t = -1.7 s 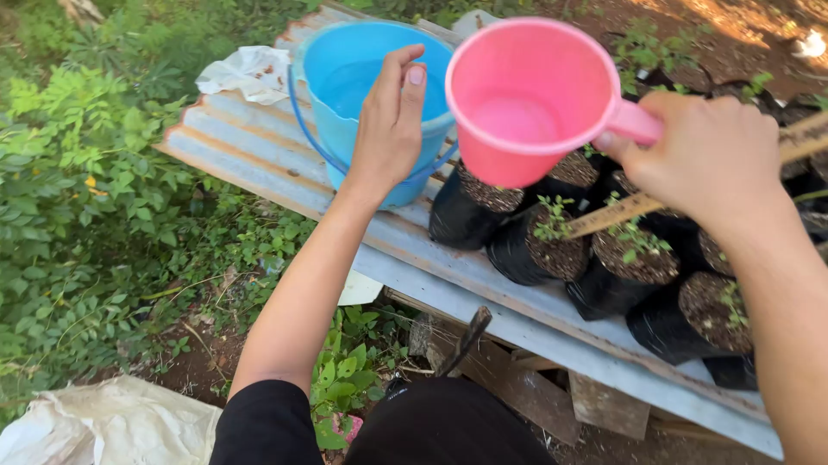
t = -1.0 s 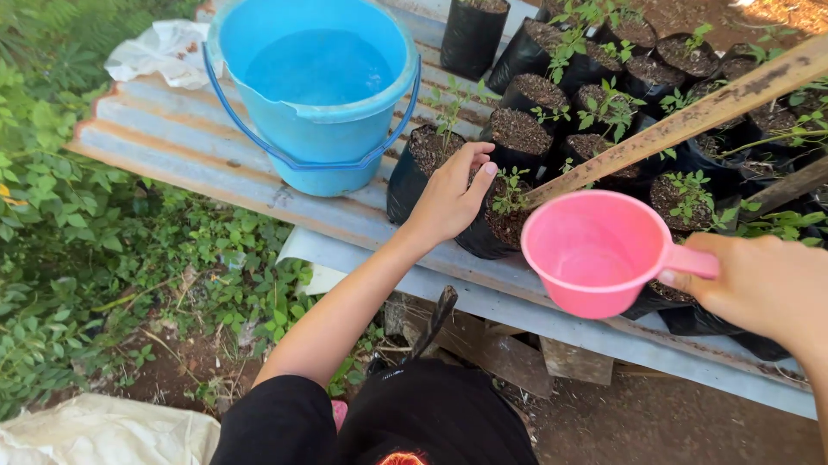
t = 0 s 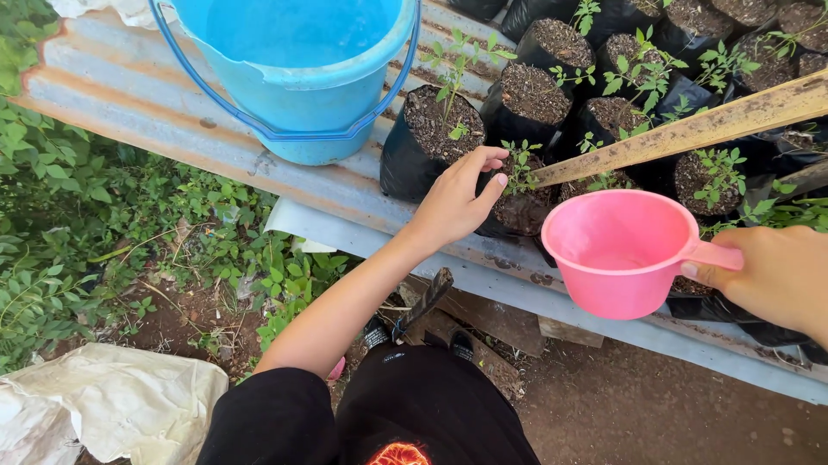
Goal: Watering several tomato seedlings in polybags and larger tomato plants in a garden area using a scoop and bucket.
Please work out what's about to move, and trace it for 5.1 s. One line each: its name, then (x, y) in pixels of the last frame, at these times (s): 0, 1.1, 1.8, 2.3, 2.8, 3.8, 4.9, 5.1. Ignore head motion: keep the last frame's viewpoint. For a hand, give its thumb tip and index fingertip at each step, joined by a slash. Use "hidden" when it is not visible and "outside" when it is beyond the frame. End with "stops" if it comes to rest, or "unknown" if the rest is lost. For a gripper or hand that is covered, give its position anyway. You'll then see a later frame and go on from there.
pink plastic water scoop: (622, 252) (613, 235) (705, 171) (764, 130) (774, 107) (783, 113) (814, 130) (819, 147)
left hand: (504, 177)/(503, 153) (502, 178)/(502, 156) (553, 184)/(554, 175) (607, 197)/(602, 176) (616, 202)/(611, 181) (621, 202)/(615, 186) (667, 223)/(661, 211) (670, 226)/(664, 215)
right hand: (683, 270)/(719, 267) (676, 252)/(721, 254) unknown

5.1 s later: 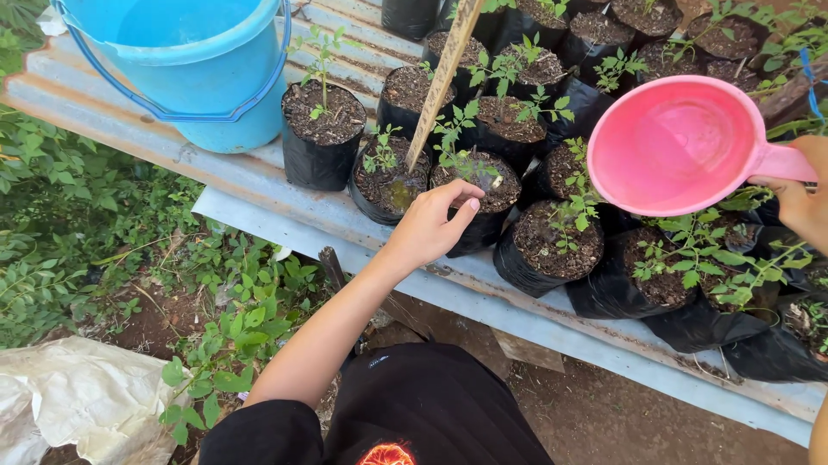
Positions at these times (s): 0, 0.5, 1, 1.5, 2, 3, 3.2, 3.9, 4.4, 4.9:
pink plastic water scoop: (679, 146) (680, 154) (675, 156) (679, 141) (734, 132) (744, 379) (741, 361) (737, 341) (760, 331) (802, 367)
left hand: (475, 203)/(479, 195) (480, 208)/(483, 200) (486, 211)/(489, 201) (486, 211)/(489, 201) (487, 213)/(491, 200) (567, 290)/(574, 275) (588, 288)/(595, 274) (601, 281)/(605, 265) stops
right hand: (765, 170)/(771, 161) (769, 183)/(788, 169) (764, 197)/(792, 186) (760, 197)/(799, 181) (804, 224)/outside (808, 428)/outside (795, 398)/outside (783, 351)/outside (800, 337)/outside outside

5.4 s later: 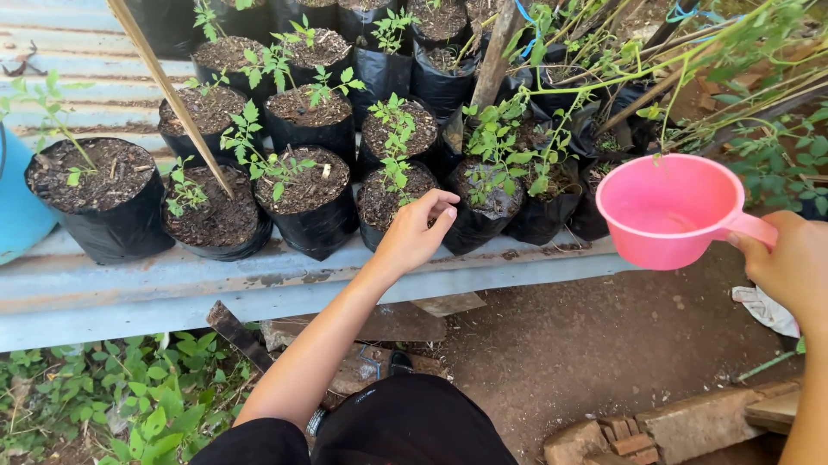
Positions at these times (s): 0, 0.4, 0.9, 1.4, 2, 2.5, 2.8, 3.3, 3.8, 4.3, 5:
pink plastic water scoop: (671, 211) (677, 187) (643, 162) (635, 153) (642, 140) (654, 131) (657, 129) (658, 129) (645, 134) (656, 165) (310, 184)
left hand: (453, 212)/(454, 200) (451, 213)/(453, 200) (446, 211)/(447, 198) (444, 210)/(446, 197) (444, 209)/(445, 197) (444, 208)/(445, 195) (444, 208)/(445, 195) (442, 207)/(443, 195) (431, 211)/(431, 198) (417, 213)/(418, 198) (213, 218)/(214, 200)
right hand: (732, 236)/(759, 242) (723, 215)/(765, 221) (687, 191)/(715, 197) (689, 178)/(697, 185) (699, 171)/(705, 177) (704, 165)/(711, 171) (708, 166)/(713, 168) (703, 169)/(711, 170) (702, 181)/(711, 182) (708, 223)/(728, 227) (389, 185)/(405, 213)

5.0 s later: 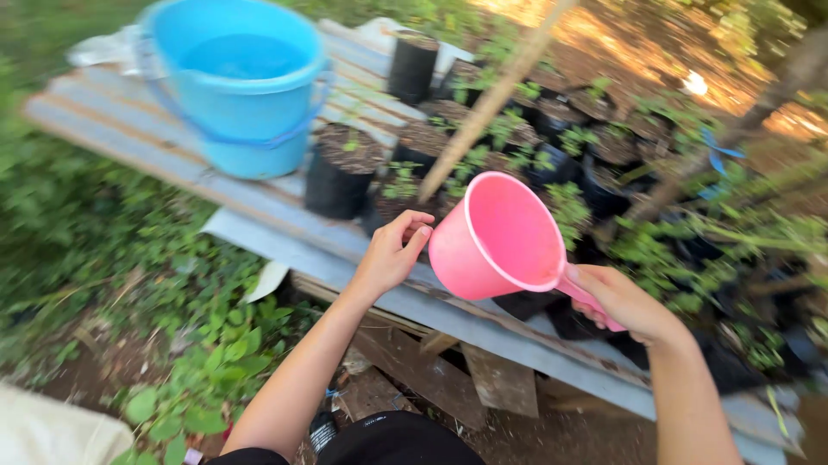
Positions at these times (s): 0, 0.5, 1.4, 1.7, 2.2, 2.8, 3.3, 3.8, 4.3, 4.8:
pink plastic water scoop: (499, 239) (325, 64) (256, 57) (268, 56) outside (349, 109) (515, 281) (699, 410) outside outside
left hand: (426, 231)/(429, 219) (236, 204)/(236, 192) (165, 235)/(167, 226) (160, 237)/(163, 227) (164, 227)/(168, 216) (221, 196)/(226, 182) (403, 272)/(413, 259) (565, 336)/(571, 323) (723, 401)/(719, 384) (767, 390)/(762, 374)
right hand: (570, 267)/(568, 295) (372, 104)/(386, 136) (295, 79)/(307, 58) (303, 79)/(329, 64) (314, 34)/(353, 43) (410, 136)/(444, 136) (563, 333)/(596, 344) outside outside outside

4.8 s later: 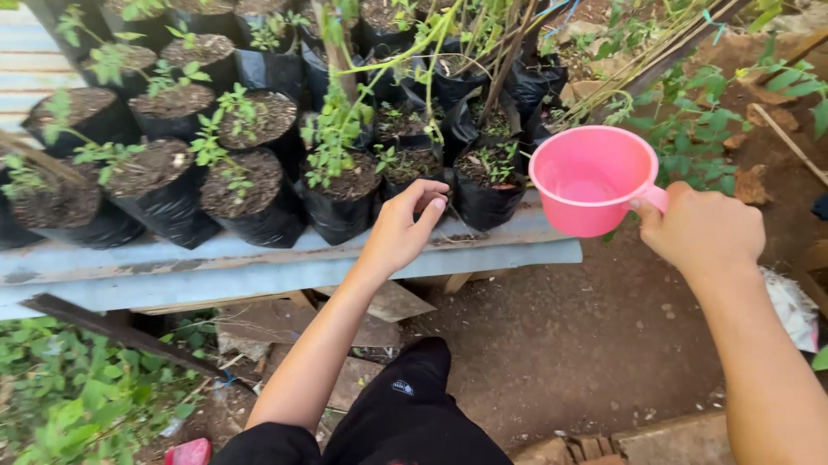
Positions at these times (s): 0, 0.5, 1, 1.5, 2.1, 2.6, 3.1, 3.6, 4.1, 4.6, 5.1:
pink plastic water scoop: (594, 180) (593, 155) (600, 135) (599, 130) (599, 122) (622, 106) (614, 99) (611, 101) (607, 101) (605, 99) (611, 113)
left hand: (442, 203)/(445, 189) (500, 152)/(499, 141) (505, 144)/(502, 134) (505, 145)/(501, 136) (513, 142)/(508, 133) (515, 139)/(509, 130) (515, 136)/(508, 127) (511, 132)/(503, 125) (509, 132)/(502, 125) (507, 131)/(501, 123) (558, 156)/(534, 141)
right hand: (643, 209)/(682, 215) (643, 162)/(678, 164) (644, 137)/(675, 127) (634, 129)/(672, 120) (632, 125)/(666, 113) (678, 97)/(715, 89) (654, 84)/(693, 72) (634, 80)/(649, 65) (628, 82)/(648, 60) (628, 81)/(648, 60) (680, 110)/(710, 95)

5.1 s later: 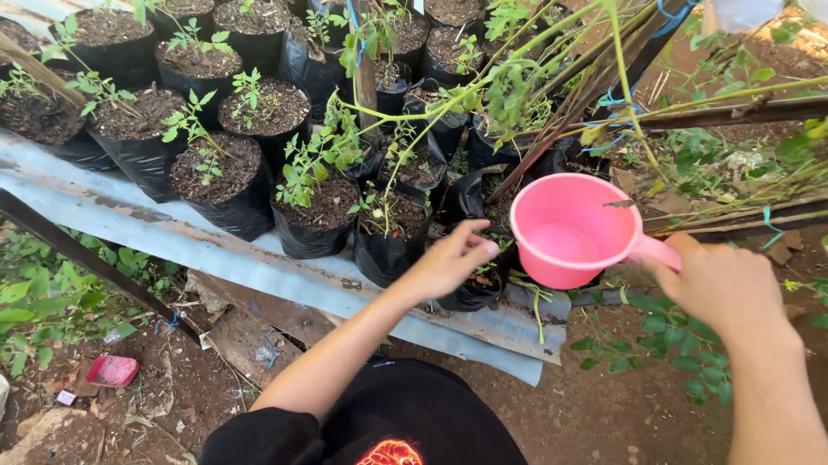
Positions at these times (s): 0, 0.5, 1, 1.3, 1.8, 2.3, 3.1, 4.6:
pink plastic water scoop: (576, 230) (493, 214) (429, 167) (395, 156) (382, 160) (386, 159) (411, 187) (358, 130)
left hand: (493, 249)/(486, 222) (456, 231)/(441, 196) (378, 155)/(394, 151) (354, 126)/(368, 132) (331, 117)/(348, 130) (351, 122)/(349, 130) (400, 159)/(360, 176) (322, 74)/(305, 41)
right hand: (641, 261)/(682, 260) (553, 250)/(579, 242) (586, 231)/(543, 204) (535, 250)/(508, 234) (460, 277)/(477, 231) (456, 232)/(464, 206) (490, 225)/(490, 206) (431, 160)/(429, 162)

